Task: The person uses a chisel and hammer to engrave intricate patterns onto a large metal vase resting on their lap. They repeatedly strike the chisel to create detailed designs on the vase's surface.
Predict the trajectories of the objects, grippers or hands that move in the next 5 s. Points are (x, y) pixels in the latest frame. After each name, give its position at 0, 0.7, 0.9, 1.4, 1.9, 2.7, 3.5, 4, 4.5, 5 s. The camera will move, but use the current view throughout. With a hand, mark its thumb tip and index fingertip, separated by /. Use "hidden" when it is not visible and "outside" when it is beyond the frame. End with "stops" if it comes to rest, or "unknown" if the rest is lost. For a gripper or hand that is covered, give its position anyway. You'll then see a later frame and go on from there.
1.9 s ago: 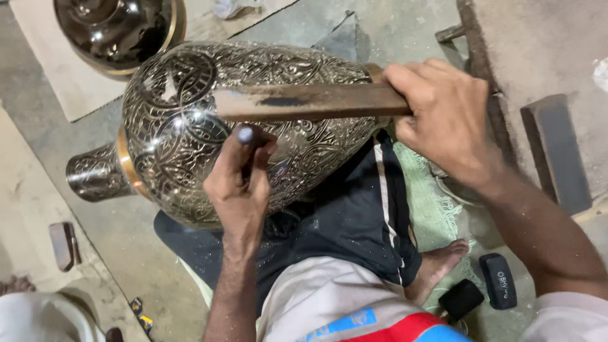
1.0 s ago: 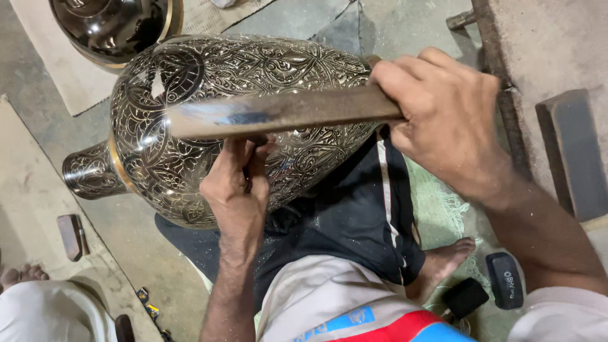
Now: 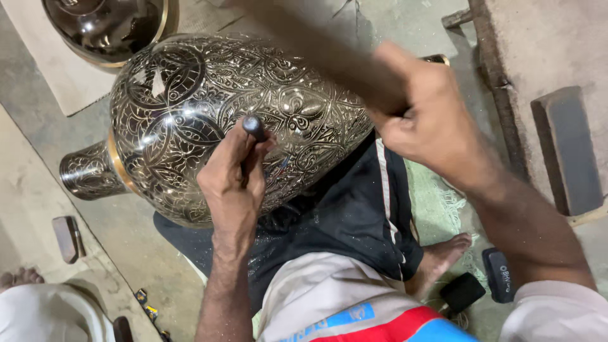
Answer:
wooden striking stick: (318, 49) (289, 74) (279, 70) (266, 95) (280, 101) (305, 103) (358, 116) (433, 65) (318, 88) (332, 98)
metal chisel: (251, 141) (248, 144) (244, 142) (249, 137) (250, 142) (245, 157) (276, 130) (276, 129) (281, 130) (289, 130)
left hand: (258, 147)/(256, 124) (257, 143)/(251, 118) (253, 144)/(247, 116) (257, 141)/(253, 118) (256, 144)/(257, 125) (252, 139)/(250, 125) (278, 140)/(276, 105) (275, 143)/(278, 110) (277, 142)/(282, 116) (286, 140)/(292, 115)
right hand: (384, 106)/(372, 86) (376, 101)/(371, 75) (366, 104)/(369, 76) (378, 103)/(364, 83) (391, 107)/(376, 87) (404, 96)/(395, 81) (381, 163)/(390, 148) (388, 112)/(395, 106) (403, 118)/(394, 98) (395, 117)/(393, 100)

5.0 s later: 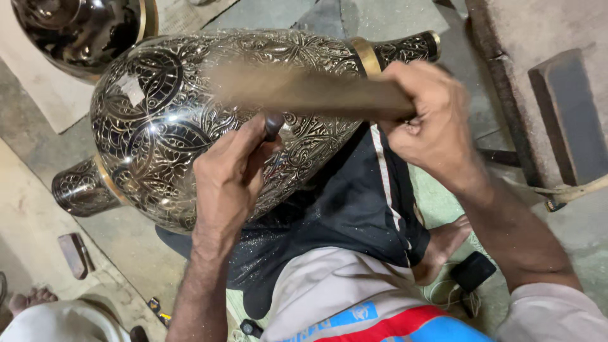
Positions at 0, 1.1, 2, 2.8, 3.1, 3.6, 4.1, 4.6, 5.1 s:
wooden striking stick: (313, 93) (332, 98) (325, 74) (417, 40) (352, 62) (317, 88) (369, 86) (381, 124) (307, 102)
metal chisel: (271, 131) (268, 131) (272, 133) (243, 129) (261, 131) (262, 132) (61, 158) (199, 130) (210, 133)
left hand: (269, 142)/(272, 115) (269, 142)/(269, 111) (266, 148)/(269, 115) (249, 136)/(245, 110) (262, 145)/(258, 116) (260, 145)/(258, 115) (116, 145)/(83, 137) (212, 143)/(199, 113) (216, 146)/(204, 116)
right hand: (382, 108)/(378, 90) (405, 108)/(392, 90) (375, 102)/(374, 88) (387, 100)/(398, 94) (389, 125)/(391, 105) (393, 114)/(387, 92) (399, 139)/(405, 126) (372, 187)/(376, 174) (377, 133)/(374, 102)

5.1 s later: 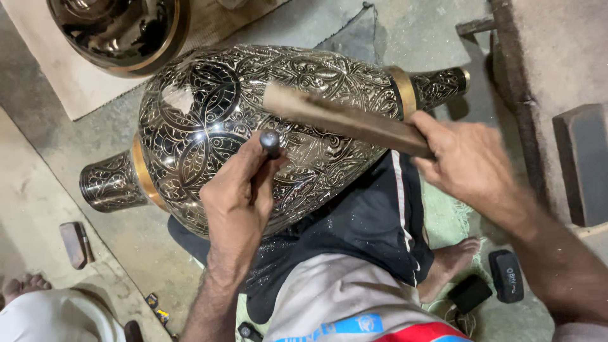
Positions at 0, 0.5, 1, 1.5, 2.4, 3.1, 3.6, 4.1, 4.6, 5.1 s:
wooden striking stick: (350, 122) (313, 123) (322, 81) (379, 116) (364, 115) (366, 60) (326, 120) (340, 66) (330, 127) (343, 116)
metal chisel: (269, 149) (277, 157) (285, 148) (290, 149) (302, 144) (294, 146) (293, 159) (300, 144) (303, 157) (311, 145)
left hand: (271, 161)/(266, 133) (275, 163)/(274, 140) (280, 165)/(282, 135) (282, 166)/(289, 135) (302, 158)/(301, 125) (300, 155)/(301, 132) (298, 158)/(298, 126) (301, 158)/(304, 131) (305, 161)/(309, 141) (305, 162)/(311, 136)
right hand: (415, 159)/(417, 130) (428, 127)/(416, 102) (412, 140)/(403, 117) (446, 133)/(437, 119) (421, 155)/(423, 130) (413, 128)/(421, 97) (431, 125)/(424, 102) (416, 133)/(417, 113) (423, 133)/(416, 116) (431, 142)/(421, 116)

